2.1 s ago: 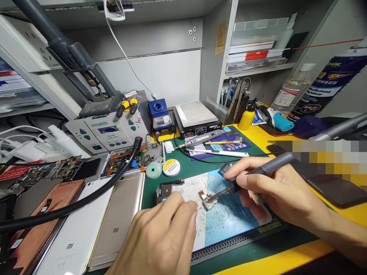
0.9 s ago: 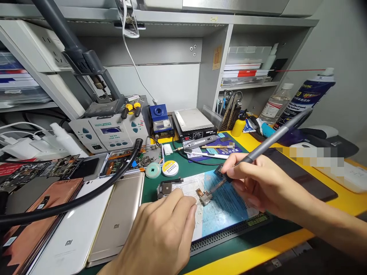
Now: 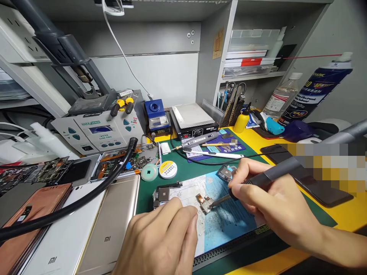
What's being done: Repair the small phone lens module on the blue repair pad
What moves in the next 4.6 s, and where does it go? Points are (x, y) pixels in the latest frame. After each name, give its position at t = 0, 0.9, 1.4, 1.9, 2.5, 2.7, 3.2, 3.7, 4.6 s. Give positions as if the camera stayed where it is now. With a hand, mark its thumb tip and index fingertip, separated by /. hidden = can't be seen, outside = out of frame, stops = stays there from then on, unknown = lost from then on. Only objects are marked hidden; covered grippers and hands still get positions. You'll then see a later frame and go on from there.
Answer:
dark gray soldering iron: (258, 181) (256, 191) (257, 191) (253, 187) (259, 195) (259, 195) (264, 203) (268, 206) (255, 181)
left hand: (191, 218)/(196, 222) (191, 219)/(198, 221) (190, 217)/(197, 222) (190, 217)/(196, 220) (190, 218)/(194, 230) (189, 220)/(197, 226) (189, 221)/(196, 228) (189, 220)/(197, 225) (189, 216)/(195, 214)
right hand: (230, 186)/(241, 195) (228, 190)/(239, 205) (230, 192)/(239, 205) (226, 192)/(238, 200) (228, 196)/(238, 207) (228, 198)/(238, 209) (230, 204)/(238, 213) (231, 206)/(238, 213) (227, 178)/(228, 182)

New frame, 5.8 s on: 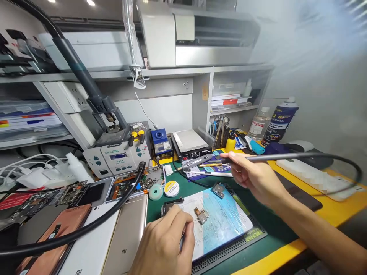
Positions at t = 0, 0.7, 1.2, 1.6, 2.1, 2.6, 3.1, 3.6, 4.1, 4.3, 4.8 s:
dark gray soldering iron: hidden (162, 124) (161, 127) (163, 136) stops
small phone lens module with copper flex cables: (201, 216) (201, 216) (201, 216) (201, 216) (201, 216) (191, 221) (197, 226) (197, 224) (194, 210) (194, 207) (192, 203)
left hand: (187, 222)/(193, 231) (186, 227)/(192, 232) (186, 227)/(192, 233) (185, 224)/(192, 231) (187, 222)/(188, 230) (179, 224)/(182, 229) (178, 223)/(181, 232) (177, 222)/(179, 233) (174, 217)/(176, 227) (174, 222)/(175, 231) (177, 224)/(180, 232)

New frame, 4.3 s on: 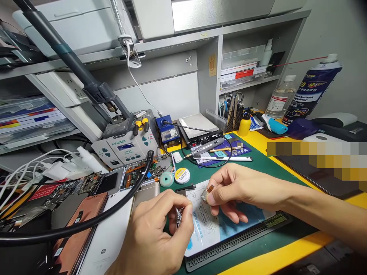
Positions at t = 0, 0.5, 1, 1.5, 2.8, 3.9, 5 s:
small phone lens module with copper flex cables: (207, 194) (205, 190) (202, 190) (201, 193) (192, 194) (195, 203) (193, 204)
left hand: (187, 211)/(189, 220) (190, 213)/(194, 220) (194, 214)/(200, 220) (196, 214)/(204, 219) (189, 188)/(188, 200) (196, 202)/(193, 212) (195, 193)/(198, 207)
right hand: (207, 204)/(217, 212) (204, 198)/(216, 207) (201, 199)/(213, 209) (198, 199)/(211, 215) (190, 206)/(194, 215) (199, 195)/(204, 203) (196, 199)/(201, 205)

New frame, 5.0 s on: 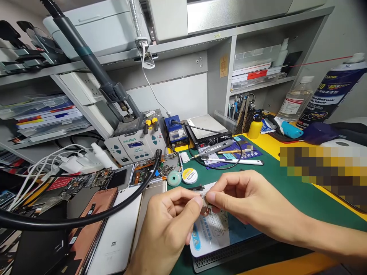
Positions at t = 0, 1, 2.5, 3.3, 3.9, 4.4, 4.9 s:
small phone lens module with copper flex cables: (205, 205) (207, 211) (209, 218) (206, 205) (197, 200) (194, 204) (200, 212)
left hand: (206, 194)/(208, 208) (209, 202)/(207, 214) (211, 205)/(210, 217) (212, 202)/(205, 201) (210, 200)/(205, 208) (208, 207)/(202, 214) (212, 221)/(204, 223)
right hand: (207, 200)/(211, 206) (208, 209)/(217, 212) (208, 214)/(216, 213) (208, 201)/(210, 202) (204, 210)/(206, 207) (205, 216)/(209, 215) (207, 213)/(211, 220)

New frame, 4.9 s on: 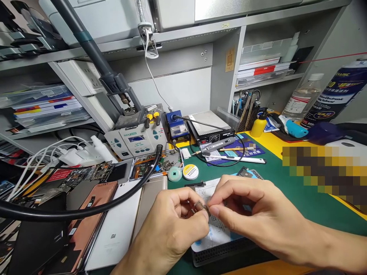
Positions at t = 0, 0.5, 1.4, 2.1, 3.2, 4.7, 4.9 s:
small phone lens module with copper flex cables: (202, 208) (201, 209) (204, 195) (195, 185) (203, 196) (204, 188) (203, 190)
left hand: (215, 217)/(207, 219) (212, 217)/(206, 219) (214, 201)/(209, 213) (196, 188)/(193, 206) (208, 201)/(197, 214) (204, 190)/(201, 205) (202, 190)/(198, 205)
right hand: (210, 209)/(213, 216) (210, 206)/(207, 206) (209, 186)/(220, 199) (210, 207)/(204, 204) (210, 204)/(219, 212) (207, 196)/(214, 205) (206, 202)/(217, 212)

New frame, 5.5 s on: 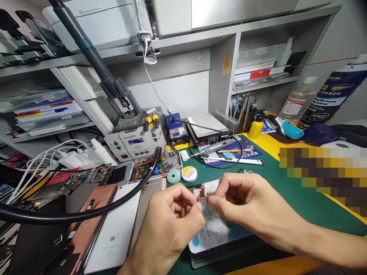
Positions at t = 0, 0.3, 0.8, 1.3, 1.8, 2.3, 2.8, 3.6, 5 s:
small phone lens module with copper flex cables: (204, 198) (206, 200) (207, 202) (205, 191) (204, 194) (203, 194) (203, 197) (207, 206) (200, 197)
left hand: (207, 207)/(198, 212) (208, 209)/(200, 215) (208, 209)/(200, 215) (205, 192)/(202, 199) (202, 191)/(198, 200) (200, 193)/(196, 204) (202, 201)/(196, 205) (208, 211)/(202, 216) (200, 192)/(198, 201)
right hand: (208, 201)/(221, 210) (211, 201)/(223, 214) (209, 213)/(216, 203) (203, 198)/(213, 203) (202, 202)/(211, 206) (206, 202)/(212, 207) (209, 195)/(210, 205) (211, 199)/(212, 205) (205, 204)/(206, 203)

